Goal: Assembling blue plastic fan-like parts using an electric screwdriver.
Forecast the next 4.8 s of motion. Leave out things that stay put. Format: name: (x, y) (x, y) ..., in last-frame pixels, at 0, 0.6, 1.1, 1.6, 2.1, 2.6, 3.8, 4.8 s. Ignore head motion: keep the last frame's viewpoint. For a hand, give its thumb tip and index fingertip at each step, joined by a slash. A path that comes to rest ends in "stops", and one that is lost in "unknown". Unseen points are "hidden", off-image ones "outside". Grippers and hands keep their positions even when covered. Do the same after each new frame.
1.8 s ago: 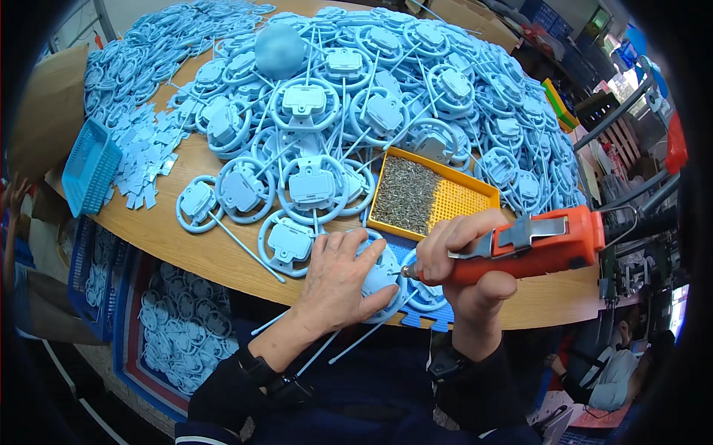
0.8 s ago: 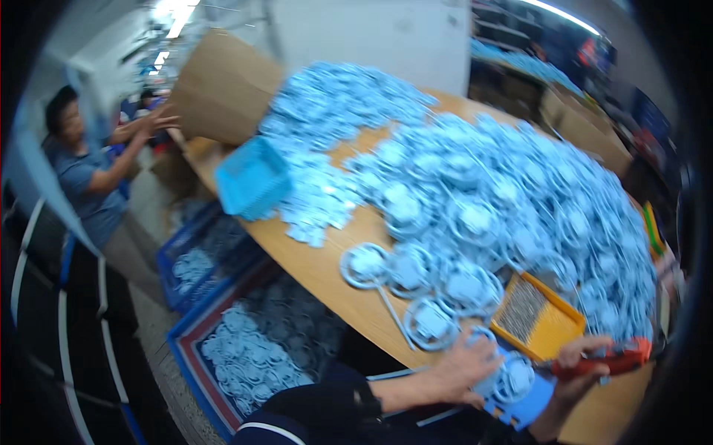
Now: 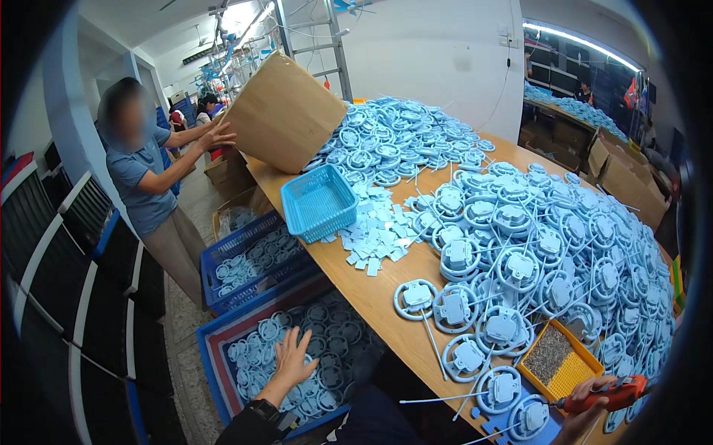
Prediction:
orange electric screwdriver: (604, 396) (598, 403) (598, 387) (597, 398) (597, 400) (593, 400) (597, 413) (599, 426)
turquoise plastic basket: (319, 201) (315, 204) (306, 212) (335, 200) stops
left hand: (316, 359)/(309, 331) (312, 239)/(304, 231) (291, 246)/(290, 242) (333, 239)/(324, 218) (358, 333)/(352, 315) (368, 391)/(365, 379) unknown
right hand: (606, 393)/(598, 381) (594, 407)/(594, 387) (592, 391)/(589, 372) (592, 403)/(591, 383) (600, 405)/(596, 384) (600, 404)/(591, 382) (594, 418)/(592, 399) (586, 407)/(583, 392)

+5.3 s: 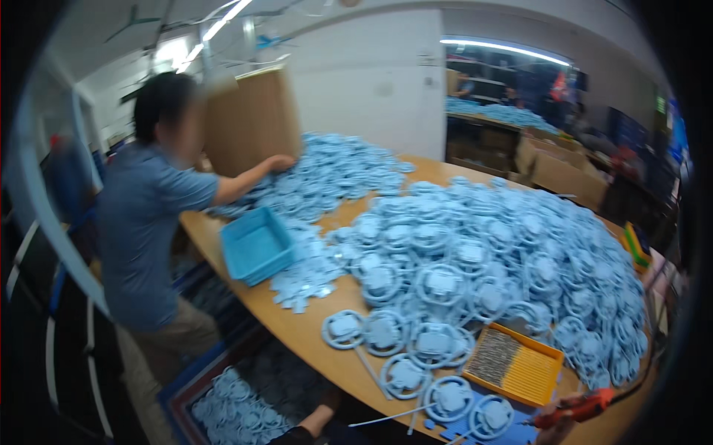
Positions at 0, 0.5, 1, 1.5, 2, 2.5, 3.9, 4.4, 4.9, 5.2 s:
orange electric screwdriver: (574, 409) (558, 394) (561, 390) (578, 377) (572, 350) (570, 331) (518, 365) (514, 365) (550, 355) (567, 333)
light blue plastic wheel with stem: (436, 344) (436, 344) (436, 344) (436, 344) (436, 344) (436, 344) (436, 344) (436, 344) (436, 344) (421, 341)
left hand: (339, 390)/(341, 387) (329, 394)/(332, 393) (332, 395)/(334, 395) (309, 392)/(310, 387) (429, 410)/(430, 378) (431, 419)/(429, 388) (445, 415)/(438, 390) (446, 415)/(440, 389) (441, 411)/(435, 375) (422, 360)/(411, 325)
right hand: (561, 416)/(563, 397) (550, 400)/(551, 380) (557, 396)/(556, 379) (562, 382)/(570, 358) (555, 349)/(559, 336) (556, 322)/(556, 322) (491, 372)/(494, 358) (489, 372)/(491, 361) (532, 356)/(530, 345) (554, 326)/(555, 324)

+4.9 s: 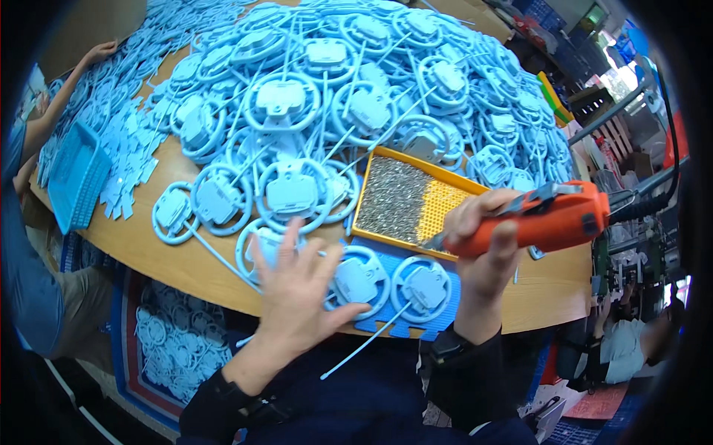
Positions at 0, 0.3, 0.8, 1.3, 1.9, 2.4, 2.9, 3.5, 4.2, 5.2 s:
orange electric screwdriver: (529, 222) (532, 184) (525, 176) (554, 194) (515, 236) (510, 228) (547, 255) (541, 265) (538, 269) (524, 250)
light blue plastic wheel with stem: (356, 281) (356, 281) (356, 281) (356, 281) (356, 281) (356, 281) (356, 281) (321, 299) hidden hidden
light blue plastic wheel with stem: (422, 288) (422, 288) (422, 288) (422, 288) (422, 288) (422, 288) (422, 288) (422, 288) (405, 328) hidden
light blue plastic wheel with stem: (293, 192) (295, 195) (298, 188) (366, 283) (367, 285) (349, 294) hidden hidden hidden hidden
left hand: (356, 301)/(330, 248) (307, 224)/(275, 172) (300, 219)/(280, 160) (357, 316)/(372, 256) (364, 313)/(378, 256) (347, 331)/(357, 274) (367, 353)/(383, 293) (350, 315)/(368, 293) (345, 340)/(363, 328) (142, 269)/(123, 247)
right hand: (501, 223)/(488, 198) (512, 168)/(509, 165) (505, 161)/(503, 161) (557, 187)/(534, 170) (474, 267)/(447, 221) (478, 264)/(459, 220) (540, 273)/(517, 228) (538, 268)/(523, 243) (528, 273)/(515, 240) (510, 256)/(501, 229)

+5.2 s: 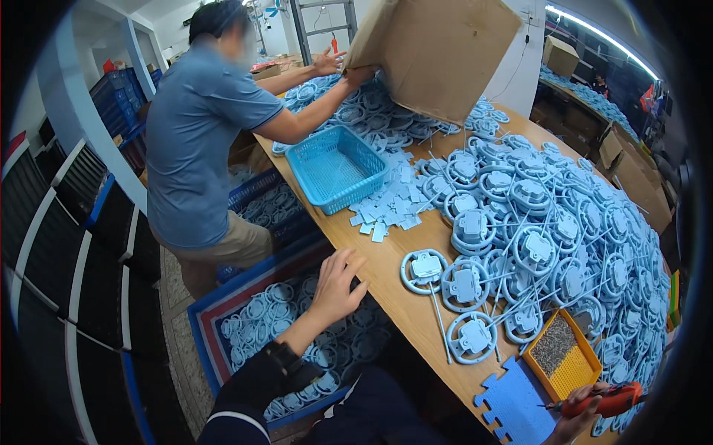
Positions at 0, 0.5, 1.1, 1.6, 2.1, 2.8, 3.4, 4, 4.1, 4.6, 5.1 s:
orange electric screwdriver: (602, 402) (598, 405) (593, 406) (596, 409) (604, 403) (622, 370) (624, 359) (623, 357) (628, 363) (600, 405) (597, 401)
light blue plastic wheel with stem: (465, 285) (465, 285) (465, 285) (465, 285) (465, 285) (457, 284) (506, 391) (517, 403) (521, 398) (526, 394) (527, 393)
left hand: (366, 284)/(364, 259) (402, 232)/(386, 208) (393, 237)/(376, 218) (388, 242)/(373, 226) (374, 273)/(364, 245) (449, 296)/(459, 262) (482, 411)/(495, 379) (498, 417)/(525, 393) (500, 418)/(525, 392) (508, 411)/(533, 382) (508, 412)/(534, 382)
right hand: (594, 401)/(597, 387) (590, 404)/(595, 390) (587, 405)/(591, 390) (587, 408)/(596, 392) (599, 401)/(602, 386) (616, 358)/(616, 352) (620, 347)/(619, 343) (619, 346)/(619, 343) (626, 353)/(626, 346) (587, 412)/(585, 390) (566, 397)/(573, 391)

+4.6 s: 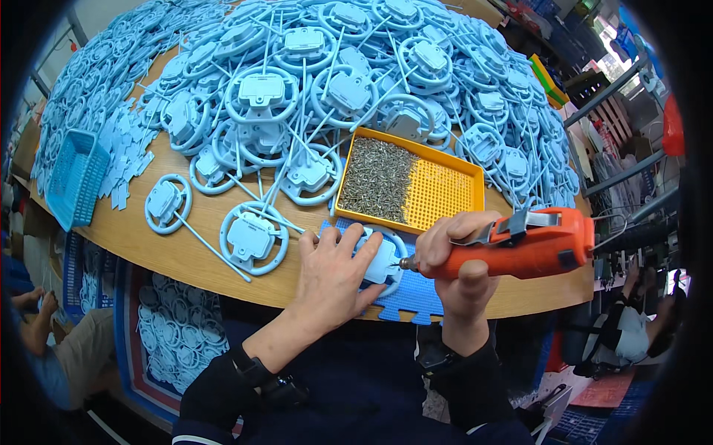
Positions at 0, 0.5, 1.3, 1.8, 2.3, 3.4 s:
orange electric screwdriver: (509, 247) (498, 236) (522, 190) (534, 182) (515, 158) (523, 221)
light blue plastic wheel with stem: (375, 261) (374, 260) (153, 332) hidden hidden hidden
light blue plastic wheel with stem: (253, 237) (253, 237) (253, 237) (311, 251) (378, 267) (373, 260)
left hand: (378, 286)/(378, 237) (379, 287)/(380, 238) (234, 317)/(207, 275) (318, 272)/(299, 234) (371, 301)/(379, 251) (381, 284)/(367, 236)
right hand: (484, 277)/(457, 229) (424, 256)/(437, 234) (519, 196)/(496, 172) (520, 175)/(508, 158) (493, 146)/(488, 141) (501, 241)/(477, 200)

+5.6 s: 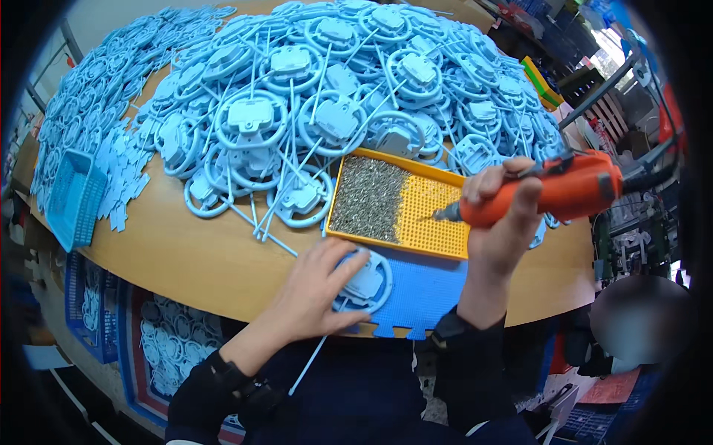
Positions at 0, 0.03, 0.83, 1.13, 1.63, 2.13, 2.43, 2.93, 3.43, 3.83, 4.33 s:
orange electric screwdriver: (538, 192) (535, 206) (447, 213) (524, 184) (510, 166) (533, 174) (497, 276) (468, 311) (463, 312) (501, 236) (526, 172)
light blue plastic wheel with stem: (361, 279) (360, 281) (357, 282) (244, 278) (179, 248) stops
light blue plastic wheel with stem: (252, 118) (252, 118) (252, 118) (252, 118) (264, 122) (341, 289) (354, 283) (354, 283) (355, 282) (323, 297) (242, 278)
left hand: (355, 314)/(365, 263) (361, 311)/(364, 258) (372, 299)/(362, 258) (258, 294)/(239, 245) (242, 160)/(253, 102) (347, 327)/(329, 271) (365, 309)/(351, 266) (366, 307)/(351, 267) (368, 308)/(352, 269) (323, 320)/(304, 291) (317, 174)/(323, 119)
right hand: (519, 183)/(503, 162) (520, 203)/(500, 174) (383, 242)/(401, 216) (503, 176)/(492, 164) (487, 153)/(484, 151) (524, 166)/(510, 156) (465, 315)/(448, 248) (398, 346)/(403, 280) (400, 346)/(403, 283) (478, 261)/(451, 222) (504, 166)/(499, 159)

